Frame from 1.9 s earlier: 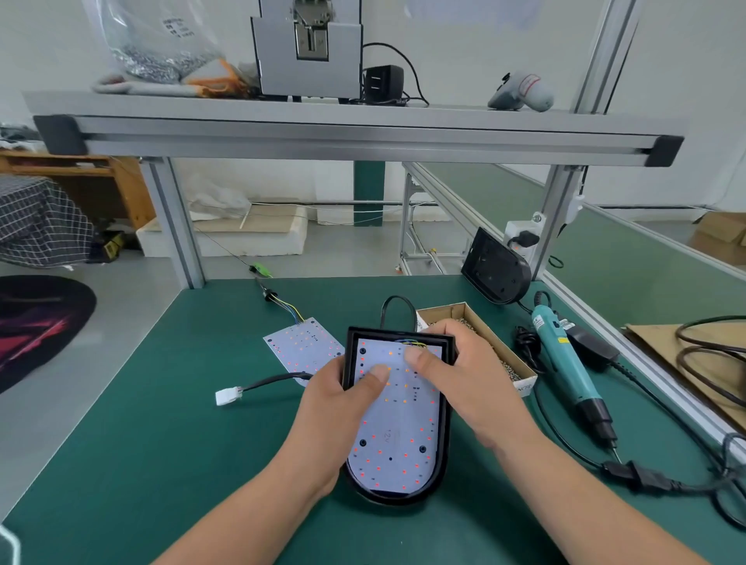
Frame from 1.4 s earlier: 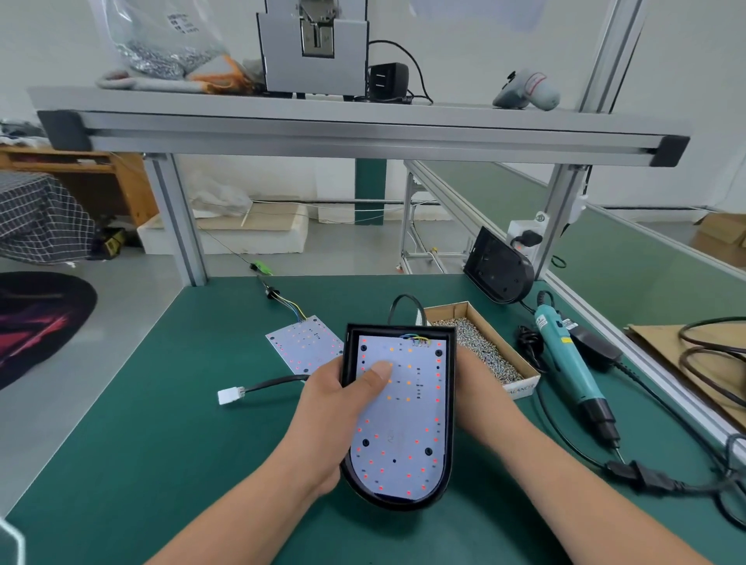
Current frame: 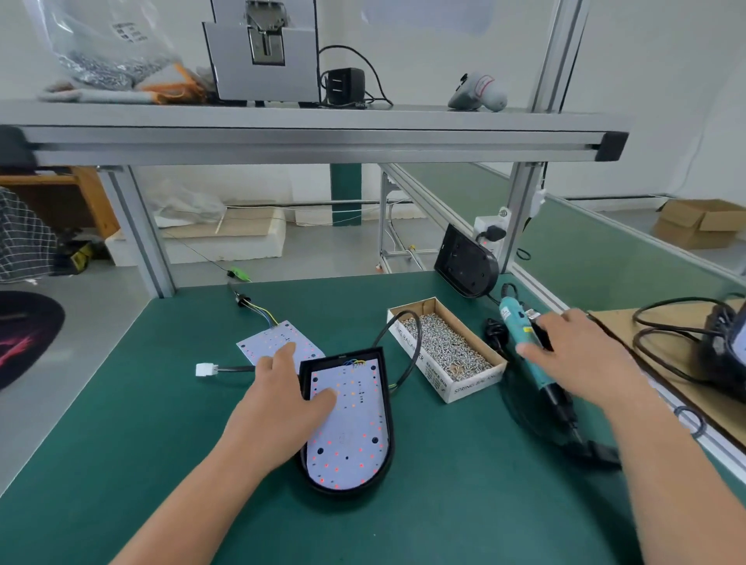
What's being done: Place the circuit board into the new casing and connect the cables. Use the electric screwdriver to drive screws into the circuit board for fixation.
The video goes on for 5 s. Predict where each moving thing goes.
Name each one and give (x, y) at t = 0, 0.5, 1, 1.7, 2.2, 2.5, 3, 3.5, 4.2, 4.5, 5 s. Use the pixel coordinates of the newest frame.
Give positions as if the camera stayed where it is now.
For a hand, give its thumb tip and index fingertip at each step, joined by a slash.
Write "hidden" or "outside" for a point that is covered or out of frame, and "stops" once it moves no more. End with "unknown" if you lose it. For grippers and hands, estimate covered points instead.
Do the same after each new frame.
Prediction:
black casing with LED circuit board: (346, 421) (347, 435) stops
teal electric screwdriver: (532, 353) (547, 332) (557, 322) (553, 319) (543, 313) (503, 306) (448, 305) (449, 310) (452, 316) (450, 317) (443, 316)
left hand: (328, 388)/(293, 342) (446, 357)/(444, 369) (449, 365)/(465, 369) (458, 346)/(466, 345) (392, 350)/(389, 353) (338, 390)/(343, 395) (346, 409)/(345, 404) (345, 403)/(338, 402) (339, 399)/(345, 401) (341, 403)/(347, 405) (343, 407)/(346, 407)
right hand: (520, 342)/(541, 330) (537, 324)/(532, 342) (549, 305)/(526, 319) (547, 305)/(522, 313) (524, 317)/(514, 305) (521, 261)/(481, 287) (454, 259)/(447, 278) (437, 277)/(445, 278) (445, 280)/(451, 287) (442, 283)/(449, 288) (427, 281)/(436, 289)

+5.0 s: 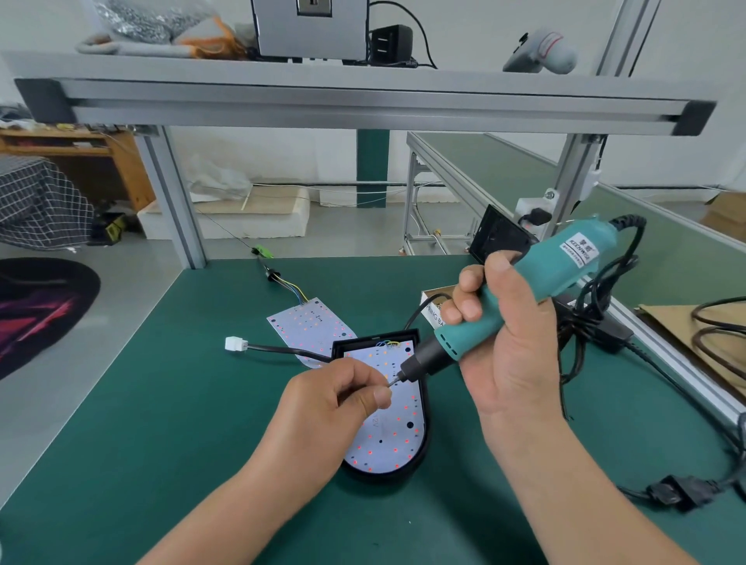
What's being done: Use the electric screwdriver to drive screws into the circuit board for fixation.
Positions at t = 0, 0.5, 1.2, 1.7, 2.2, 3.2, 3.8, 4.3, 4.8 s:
black casing with LED circuit board: (389, 417) (389, 417) (378, 408) (387, 410) (384, 412) (383, 415) (383, 435) stops
teal electric screwdriver: (513, 296) (499, 311) (484, 316) (463, 316) (455, 319) (491, 310) (518, 306) (522, 302) (516, 305)
left hand: (380, 389)/(384, 389) (384, 382)/(381, 376) (357, 383)/(336, 397) (359, 408)/(354, 393) (359, 405)/(350, 384) (364, 404)/(353, 382) (323, 365)/(338, 350) (370, 386)/(390, 382) (375, 384)/(382, 374)
right hand: (484, 259)/(495, 268) (488, 268)/(490, 281) (462, 276)/(473, 288) (424, 294)/(437, 298) (412, 304)/(424, 307) (444, 307)/(444, 298) (503, 270)/(510, 277) (509, 269)/(516, 274) (500, 271)/(506, 275)

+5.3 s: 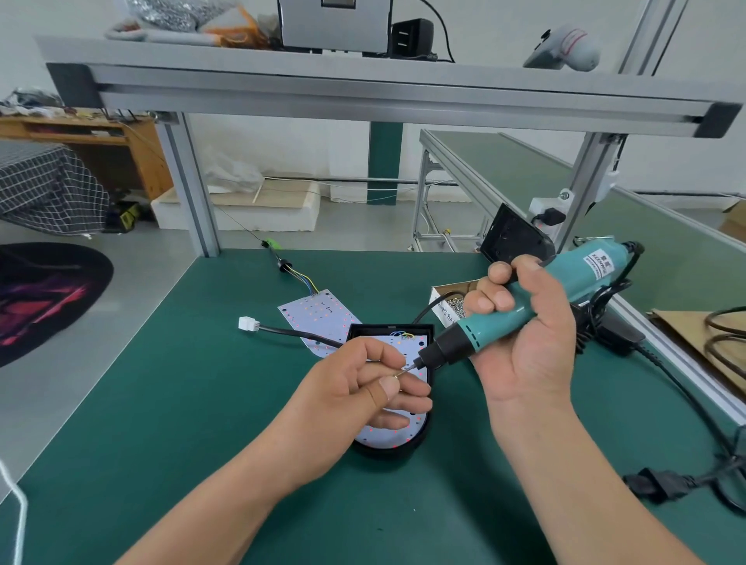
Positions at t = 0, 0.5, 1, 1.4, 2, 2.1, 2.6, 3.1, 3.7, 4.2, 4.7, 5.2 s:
black casing with LED circuit board: (390, 429) (390, 429) (390, 429) (416, 416) (418, 434) stops
teal electric screwdriver: (527, 299) (506, 305) (514, 307) (523, 302) (504, 303) (504, 302) (498, 295) (480, 298) (606, 302) (640, 326) (653, 325) (630, 325)
black cable with white connector: (298, 333) (298, 333) (298, 333) (302, 337) (311, 338) (348, 353) stops
left hand: (387, 379)/(395, 367) (380, 372)/(396, 347) (334, 347)/(332, 335) (396, 401)/(396, 415) (391, 413)/(383, 422) (392, 414)/(382, 423) (392, 413)/(390, 427) (393, 418)/(386, 425) (387, 342)/(369, 342) (500, 338)/(502, 349) (500, 330)/(499, 346) (461, 325)/(471, 328)
right hand: (511, 263)/(517, 268) (498, 261)/(498, 276) (505, 265)/(505, 277) (511, 263)/(514, 275) (480, 271)/(491, 279) (477, 271)/(488, 281) (456, 276)/(471, 282) (427, 293)/(435, 294) (595, 262)/(597, 272) (638, 287)/(638, 294) (647, 289)/(652, 297) (621, 287)/(627, 296)

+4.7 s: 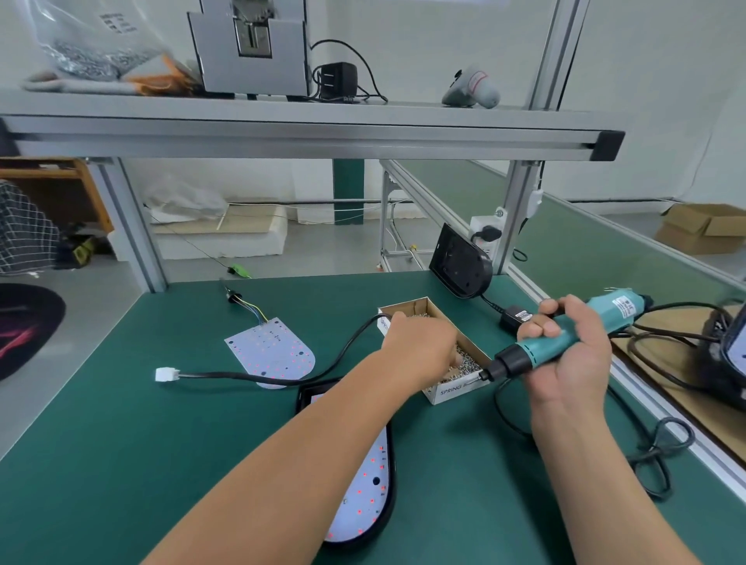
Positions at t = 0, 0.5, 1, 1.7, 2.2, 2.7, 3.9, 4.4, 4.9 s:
teal electric screwdriver: (565, 333) (543, 335) (485, 329) (473, 339) (462, 340) (470, 345) (460, 337) (450, 341) (455, 344)
left hand: (439, 347)/(439, 362) (390, 347)/(398, 350) (352, 413)/(357, 395) (359, 419)/(361, 403) (354, 419)/(359, 398) (347, 406)/(356, 384) (354, 416)/(358, 410) (344, 410)/(350, 395) (348, 411)/(355, 385)
right hand: (557, 300)/(562, 307) (533, 300)/(539, 308) (476, 293)/(484, 300) (463, 304)/(469, 310) (461, 298)/(455, 313) (470, 302)/(468, 313) (443, 303)/(448, 313) (451, 311)/(440, 317) (469, 303)/(450, 319)

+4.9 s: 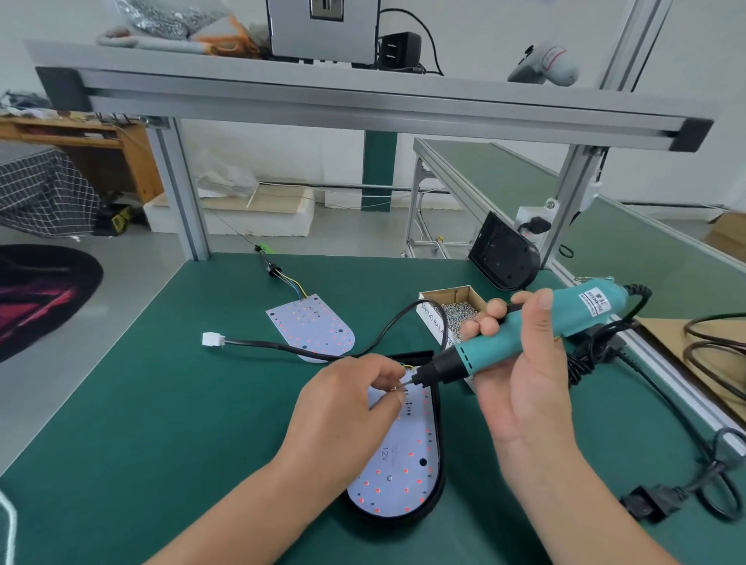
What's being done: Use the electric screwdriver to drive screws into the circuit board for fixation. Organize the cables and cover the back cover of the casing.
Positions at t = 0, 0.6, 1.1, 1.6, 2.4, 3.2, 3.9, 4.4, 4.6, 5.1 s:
black casing with LED circuit board: (400, 439) (403, 450) (406, 457) (405, 462) (404, 466) (371, 424) (349, 437) (376, 442) (374, 459) (346, 485)
teal electric screwdriver: (522, 331) (559, 323) (550, 321) (533, 319) (537, 323) (565, 367) (569, 382) stops
black cable with white connector: (330, 358) (330, 358) (330, 358) (330, 358) (330, 358) (246, 341) (214, 341) (234, 336) (259, 321) (268, 323)
left hand: (395, 391)/(407, 365) (396, 390)/(359, 369) (388, 396)/(370, 379) (387, 398)/(372, 380) (389, 402)/(373, 386) (347, 352)/(365, 355) (351, 348)/(355, 361) (358, 353)/(364, 343) (357, 382)/(375, 357) (361, 359)/(384, 359)
right hand: (537, 290)/(514, 306) (567, 279)/(552, 297) (528, 284)/(532, 299) (498, 290)/(503, 304) (493, 305)/(490, 303) (548, 350)/(567, 365) (435, 334)/(420, 293) (408, 339)/(416, 318) (403, 348)/(398, 324) (388, 371)/(395, 368)

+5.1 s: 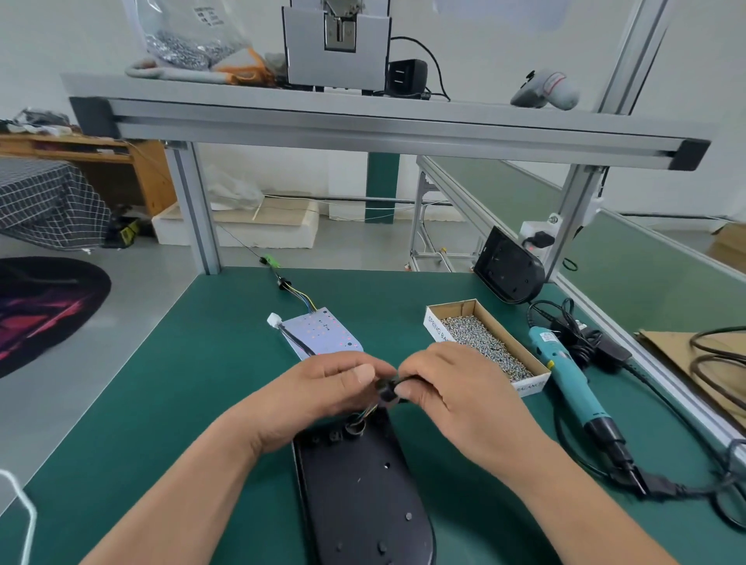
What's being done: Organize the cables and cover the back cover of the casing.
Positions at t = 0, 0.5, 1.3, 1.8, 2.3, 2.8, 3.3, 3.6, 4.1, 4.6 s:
black casing with LED circuit board: (364, 489) (364, 489) (387, 522) (389, 521) (389, 515) (399, 512) (369, 450) (366, 439) (353, 438) (330, 452)
black cable with white connector: (301, 343) (309, 353) (311, 360) (316, 362) (316, 363) (333, 369) (331, 329) (346, 306) (324, 310) (286, 367)
left hand: (373, 373)/(395, 373) (407, 368)/(418, 367) (396, 410)/(393, 422) (393, 412)/(412, 407) (360, 421)/(359, 412) (370, 433)/(354, 432) (380, 364)/(392, 377) (371, 351)/(410, 376) (368, 351)/(405, 373) (368, 347)/(403, 357)
right hand: (399, 384)/(406, 382) (415, 361)/(419, 361) (430, 359)/(431, 371) (430, 356)/(433, 367) (403, 408)/(387, 399) (407, 413)/(397, 403) (417, 380)/(412, 357) (423, 374)/(416, 357) (416, 373)/(406, 357) (417, 372)/(407, 358)

